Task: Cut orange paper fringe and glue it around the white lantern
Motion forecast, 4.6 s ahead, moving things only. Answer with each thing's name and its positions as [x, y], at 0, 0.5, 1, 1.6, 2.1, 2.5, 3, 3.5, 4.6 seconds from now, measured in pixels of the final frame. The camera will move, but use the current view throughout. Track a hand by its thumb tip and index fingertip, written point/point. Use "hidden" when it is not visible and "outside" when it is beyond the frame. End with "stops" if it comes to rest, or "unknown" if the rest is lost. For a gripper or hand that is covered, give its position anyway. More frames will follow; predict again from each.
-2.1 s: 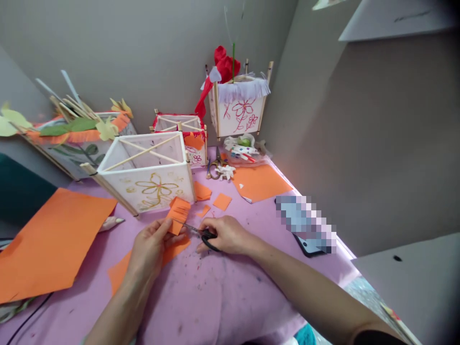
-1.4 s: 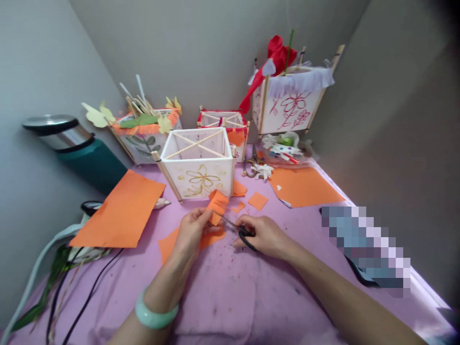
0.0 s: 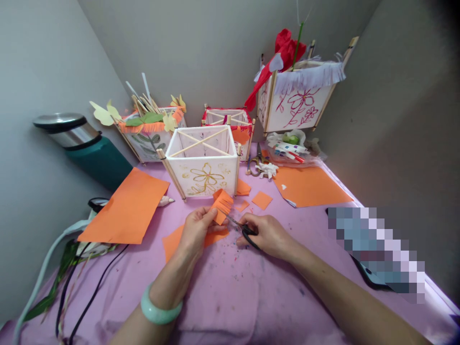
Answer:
black-handled scissors: [243, 227] [243, 229] [244, 228] [249, 224] [245, 218] [240, 211] [248, 226] [244, 228] [243, 228]
orange paper fringe strip: [222, 204] [213, 201] [213, 201] [176, 212] [202, 213] [204, 198] [211, 202] stops
left hand: [221, 209]/[220, 215] [211, 203]/[210, 208] [214, 205]/[212, 208] [172, 208]/[172, 218] [205, 209]/[203, 214] [203, 197]/[199, 201] [211, 204]/[209, 207] [214, 207]/[211, 212] [219, 211]/[214, 214]
right hand: [237, 243]/[242, 232] [237, 245]/[243, 234] [238, 246]/[243, 234] [243, 237]/[243, 226] [238, 228]/[242, 221] [237, 223]/[241, 214] [246, 249]/[247, 231] [240, 249]/[244, 233] [236, 246]/[240, 231]

